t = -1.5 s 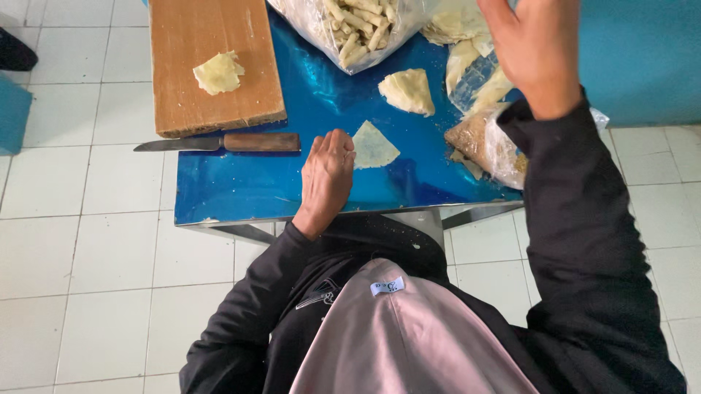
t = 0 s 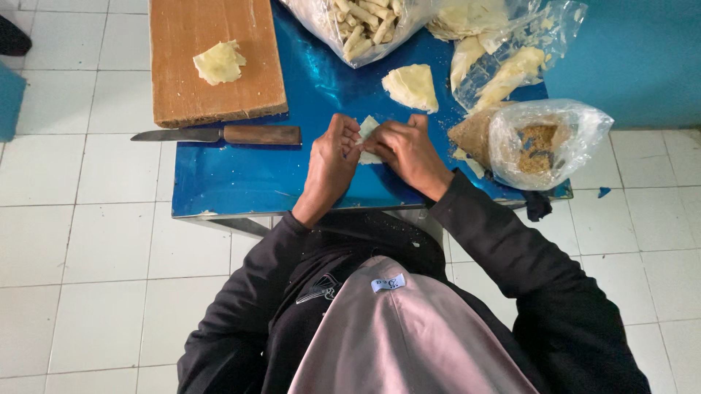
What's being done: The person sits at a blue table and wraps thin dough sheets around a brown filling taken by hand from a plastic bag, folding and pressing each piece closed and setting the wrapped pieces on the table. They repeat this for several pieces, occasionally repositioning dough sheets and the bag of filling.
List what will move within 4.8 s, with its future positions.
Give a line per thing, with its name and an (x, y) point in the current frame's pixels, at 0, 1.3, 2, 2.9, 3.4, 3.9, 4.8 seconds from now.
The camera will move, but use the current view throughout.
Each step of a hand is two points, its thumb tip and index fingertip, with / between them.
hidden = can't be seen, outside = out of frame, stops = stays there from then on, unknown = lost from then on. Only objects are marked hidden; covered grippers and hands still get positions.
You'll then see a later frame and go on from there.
thin triangular dough sheet: (369, 142) (374, 143) (372, 143) (372, 141) (372, 137) (369, 135) (368, 117)
left hand: (360, 146)/(355, 128) (367, 166)/(367, 142) (371, 170)/(373, 144) (370, 155)/(368, 142) (369, 138)/(365, 137) (362, 148)/(364, 133) (362, 138)/(352, 141)
right hand: (368, 149)/(367, 147) (395, 150)/(399, 146) (388, 155)/(388, 148) (377, 153)/(376, 144) (374, 145)/(376, 140) (376, 143)/(376, 135) (390, 118)/(366, 92)

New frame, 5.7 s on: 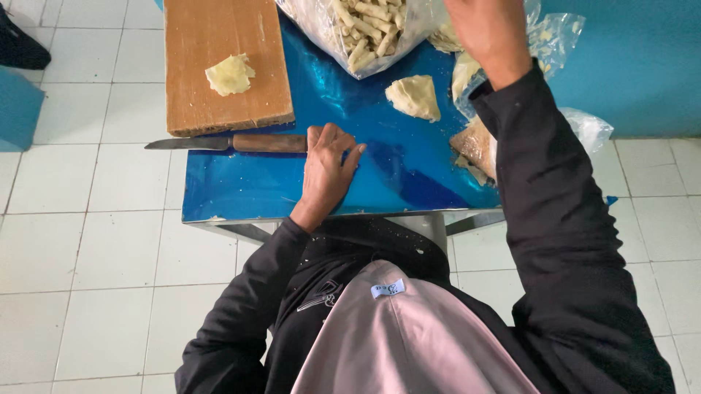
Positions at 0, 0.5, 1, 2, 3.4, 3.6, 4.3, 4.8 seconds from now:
stack of pale dough sheets: (414, 96) (404, 95) (415, 92) (329, 166) (320, 164) stops
thin triangular dough sheet: hidden hidden (436, 71) (387, 144) stops
thin pale dough sheet: hidden hidden hidden (373, 109) (370, 152) (372, 155) (378, 157) (425, 129)
pale yellow dough sheet: hidden hidden hidden hidden hidden hidden (363, 155) (340, 153)
left hand: (363, 148)/(355, 150) (377, 132)/(373, 116) (408, 88)/(389, 61) (321, 148)/(315, 136) (370, 152)/(358, 153) (370, 156)/(362, 158) (364, 158)/(362, 160) (325, 149)/(323, 149)

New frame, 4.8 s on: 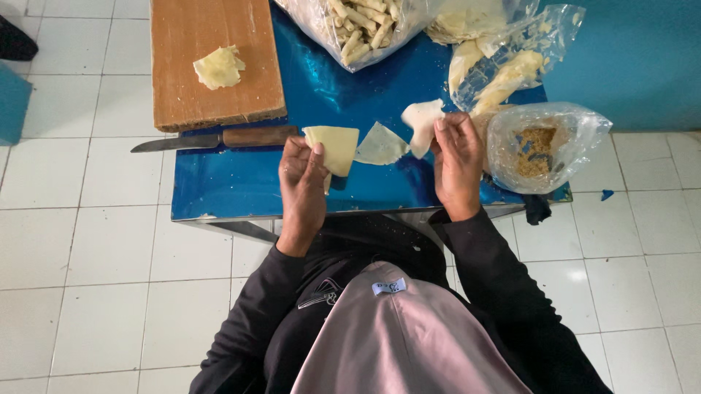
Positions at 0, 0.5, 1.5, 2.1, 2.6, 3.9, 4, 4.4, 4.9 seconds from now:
thin pale dough sheet: (422, 123) (381, 147) stops
pale yellow dough sheet: (333, 148) (325, 141) (318, 154) hidden hidden hidden hidden hidden hidden
left hand: (317, 144)/(316, 144) (312, 147)/(292, 111) (312, 154)/(298, 119) (367, 189)/(368, 159) (376, 193)/(370, 162) (373, 182)/(368, 160) (368, 178)/(362, 158) (368, 175)/(359, 162) (364, 168)/(365, 165)
right hand: (440, 121)/(438, 125) (387, 178)/(382, 167) (484, 88)/(463, 87) (423, 148)/(390, 146) (416, 156)/(377, 142) (546, 140)/(526, 136) (551, 147)/(529, 141) (514, 163)/(513, 159) (410, 150)/(412, 145)

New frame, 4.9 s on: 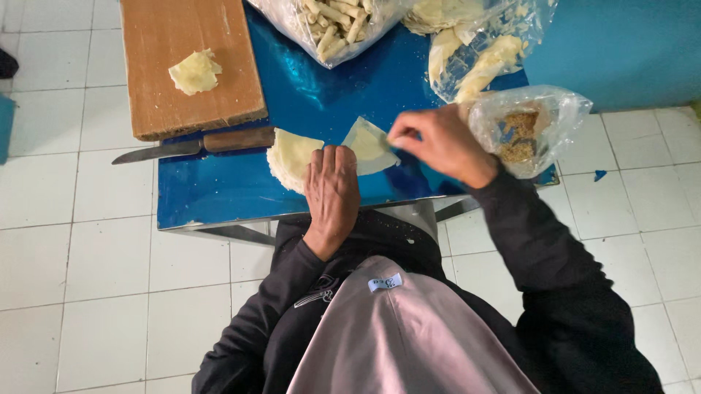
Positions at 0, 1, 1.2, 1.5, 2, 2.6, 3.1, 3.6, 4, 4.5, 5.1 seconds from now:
thin pale dough sheet: (367, 142) (369, 145) (369, 145) (370, 147) (370, 145) (371, 140) (371, 140) (369, 142) (369, 137) (363, 132) (363, 126)
left hand: (350, 163)/(351, 160) (343, 166)/(345, 158) (348, 161)/(347, 157) (356, 161)/(352, 153) (374, 178)/(367, 149) (365, 148)/(368, 146) (368, 151)/(366, 151) (365, 144)/(360, 145) (363, 149)/(362, 145) (352, 173)/(356, 153) (352, 175)/(357, 155)
right hand: (395, 142)/(397, 136) (409, 164)/(400, 153) (396, 156)/(401, 150) (393, 154)/(394, 151) (390, 162)/(388, 154) (383, 152)/(377, 146) (380, 159)/(380, 154) (375, 154)/(378, 146) (382, 152)/(374, 142) (385, 141)/(360, 118) (375, 129)/(355, 91)

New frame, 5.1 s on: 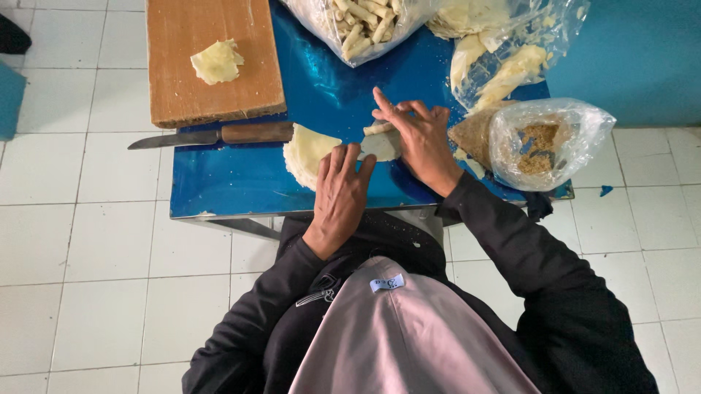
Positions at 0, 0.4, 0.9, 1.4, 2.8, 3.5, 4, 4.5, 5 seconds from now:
thin triangular dough sheet: (380, 147) (380, 147) (380, 147) (380, 147) (388, 140) (396, 141) (389, 142) (388, 134) (388, 136)
left hand: (365, 177)/(371, 156) (362, 177)/(370, 156) (370, 155)/(357, 142) (363, 153)/(364, 147) (379, 153)/(369, 121) (382, 161)/(382, 130) (383, 165)/(384, 139) (379, 140)/(379, 136) (383, 149)/(378, 146)
right hand: (390, 131)/(374, 93) (383, 128)/(379, 85) outside (552, 134)/(544, 129) (402, 152)/(385, 144) (414, 147)/(415, 136) (405, 153)/(398, 145) (394, 134)/(398, 133) (390, 149)/(391, 141)

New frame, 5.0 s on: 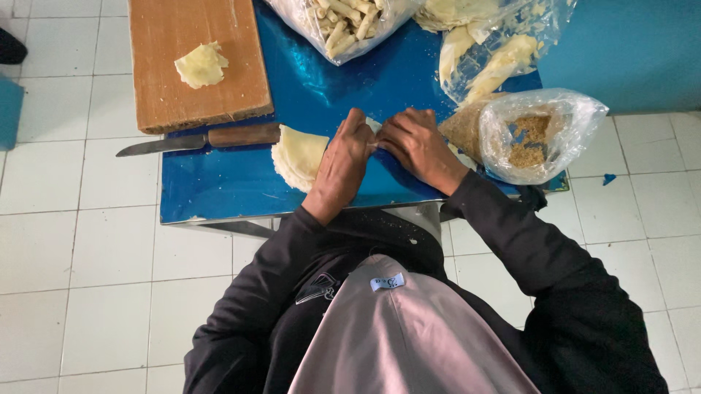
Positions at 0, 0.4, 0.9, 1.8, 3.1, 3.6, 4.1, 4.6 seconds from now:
stack of pale dough sheets: (298, 156) (298, 156) (298, 156) (298, 156) (298, 156) (306, 153) (314, 157) (303, 158)
thin triangular dough sheet: (373, 134) (372, 135) (371, 130) (372, 129) (372, 103) hidden hidden hidden
left hand: (373, 146)/(368, 143) (370, 149)/(369, 133) (363, 135)/(363, 132) (357, 131)/(361, 122) (288, 169)/(265, 158) (295, 159)/(283, 154) (304, 150)/(293, 153) (304, 147)/(294, 134)
right hand: (381, 146)/(381, 137) (379, 142)/(382, 135) (375, 143)/(376, 137) (376, 134)/(377, 124) (380, 111)/(371, 98) (346, 49)/(343, 28) (324, 134)/(324, 131) (343, 122)/(341, 119)

